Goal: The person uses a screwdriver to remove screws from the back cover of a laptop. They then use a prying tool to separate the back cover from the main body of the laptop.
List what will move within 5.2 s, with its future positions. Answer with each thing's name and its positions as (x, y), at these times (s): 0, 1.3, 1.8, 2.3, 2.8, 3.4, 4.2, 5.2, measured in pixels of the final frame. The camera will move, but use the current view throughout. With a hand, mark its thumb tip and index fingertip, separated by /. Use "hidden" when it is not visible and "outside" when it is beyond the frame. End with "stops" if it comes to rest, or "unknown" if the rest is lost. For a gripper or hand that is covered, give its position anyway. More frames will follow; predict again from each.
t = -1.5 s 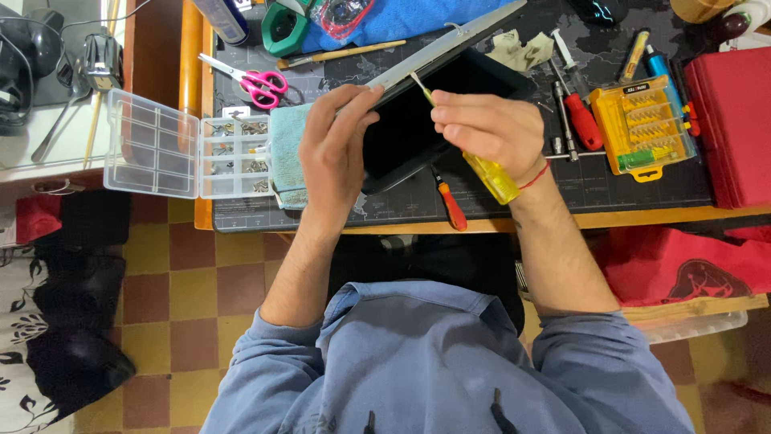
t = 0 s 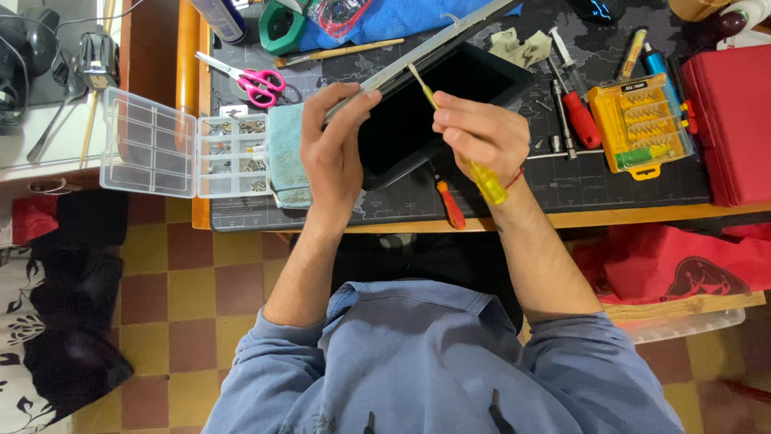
small gray laptop: (422, 72) (415, 84) (412, 67) (409, 69) (413, 69) (414, 69) (409, 105) (416, 85)
yellow-handled flat screwdriver: (467, 154) (486, 30) (482, 92) (473, 140) (466, 141) (462, 145) (443, 49) (524, 99)
left hand: (358, 107)/(378, 93) (360, 116)/(381, 105) (354, 105)/(375, 91) (356, 108)/(345, 102) (348, 105)/(360, 102) (345, 105)/(356, 102) (368, 115)/(373, 109) (373, 151)/(365, 123)
right hand: (438, 124)/(435, 129) (447, 52)/(462, 47) (426, 102)/(436, 86) (424, 114)/(446, 119) (418, 114)/(438, 119) (432, 129)/(434, 138) (387, 72)/(393, 68) (487, 113)/(487, 100)

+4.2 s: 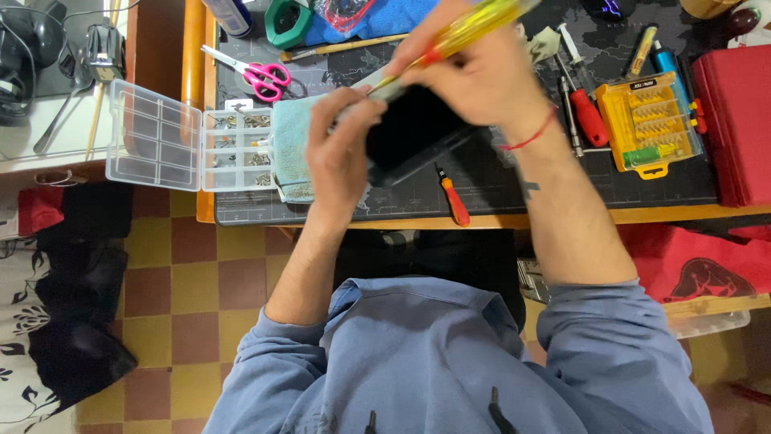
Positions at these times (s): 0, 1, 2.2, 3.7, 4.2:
small gray laptop: (416, 99) (423, 80) (441, 84) (415, 77) (416, 75)
yellow-handled flat screwdriver: (452, 42) (533, 95) (538, 124) (529, 125) (529, 125)
red and orange precision screwdriver: (454, 198) (454, 198) (454, 198) (434, 94) (430, 117)
left hand: (375, 109)/(380, 102) (379, 146)/(371, 118) (387, 144)/(379, 123) (383, 153)/(350, 153) (383, 150)/(356, 152)
right hand: (395, 66)/(401, 62) (495, 109)/(495, 96) (527, 136)/(551, 112) (428, 101)/(442, 67) (401, 136)/(416, 114)

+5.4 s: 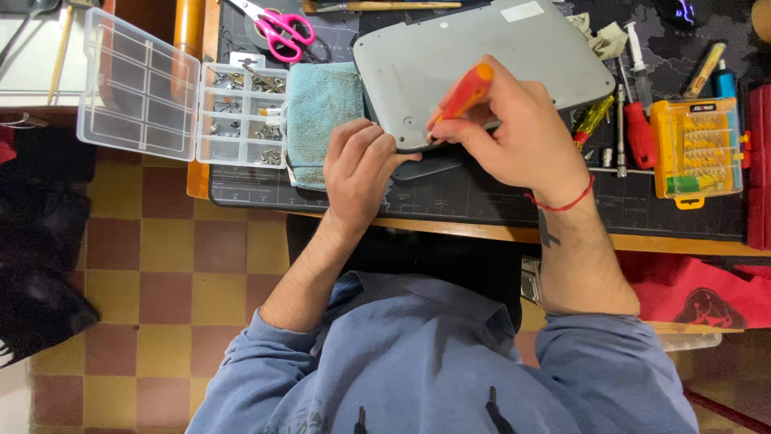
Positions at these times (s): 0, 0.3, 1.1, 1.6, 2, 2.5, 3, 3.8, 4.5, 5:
small gray laptop: (479, 63) (480, 68) (485, 71) (494, 67) (494, 66) (488, 64) (488, 64) (492, 64) (495, 71) (500, 76)
red and orange precision screwdriver: (461, 98) (471, 169) (458, 194) (466, 192) (465, 191) (459, 185) (502, 154) (490, 171) (485, 182) (504, 211)
left hand: (420, 147)/(391, 146) (415, 137)/(389, 133) (417, 129)/(390, 125) (429, 133)/(395, 127) (424, 129)/(382, 122) (422, 120)/(385, 124) (424, 125)/(391, 124) (425, 125)/(401, 123) (408, 119)/(400, 124) (451, 144)/(430, 106)
right hand: (434, 123)/(451, 110) (429, 160)/(445, 149) (443, 166)/(451, 184) (441, 158)/(456, 179) (437, 156)/(454, 175) (430, 150)/(449, 170) (449, 143)/(485, 143) (441, 161)/(471, 163) (436, 169)/(467, 169) (454, 192)/(482, 196)

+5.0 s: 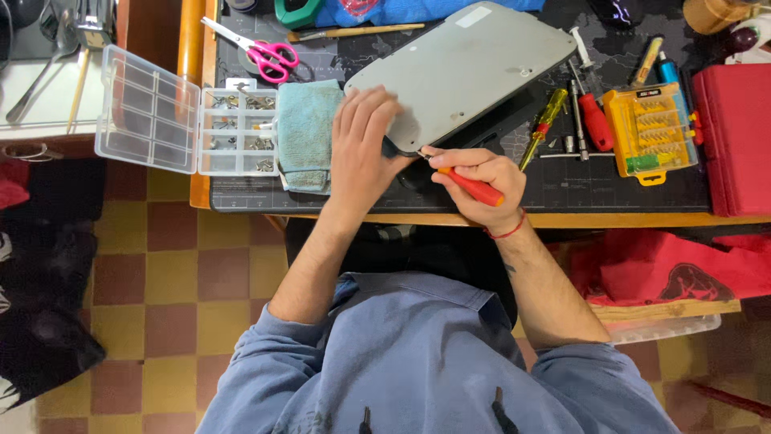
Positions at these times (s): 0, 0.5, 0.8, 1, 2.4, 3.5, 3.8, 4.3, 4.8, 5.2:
small gray laptop: (458, 75) (461, 83) (458, 80) (457, 81) (453, 104) (466, 106) (465, 106) (464, 104) (465, 91) (460, 88)
red and orange precision screwdriver: (470, 184) (499, 172) (471, 196) (470, 192) (523, 200) (609, 205) (602, 205) (592, 204) (544, 229) (580, 173)
left hand: (425, 140)/(399, 105) (398, 127)/(412, 101) (394, 136)/(403, 96) (387, 139)/(400, 94) (425, 165)/(434, 136) (477, 155)/(511, 132) (484, 158)/(514, 136) (488, 163)/(509, 135) (484, 152)/(496, 116) (467, 151)/(488, 116)
right hand: (428, 176)/(452, 177) (454, 175)/(475, 162) (427, 186)/(437, 183) (425, 184)/(437, 180) (476, 203)/(486, 185) (552, 197)/(567, 180) (541, 197)/(554, 187) (529, 195)/(542, 185) (504, 195)/(519, 203) (521, 169)/(535, 155)

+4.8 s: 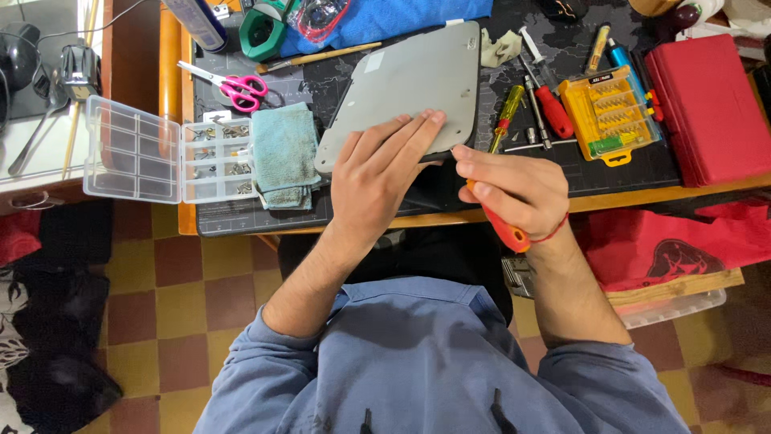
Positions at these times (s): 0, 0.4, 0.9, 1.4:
red and orange precision screwdriver: (496, 215) (521, 158) (519, 129) (486, 133)
left hand: (434, 150)/(437, 115) (423, 151)/(432, 116) (411, 151)/(409, 123) (378, 143)/(352, 98)
right hand: (457, 188)/(468, 193) (468, 161)/(479, 147) (486, 137)/(496, 119) (446, 143)/(476, 108)

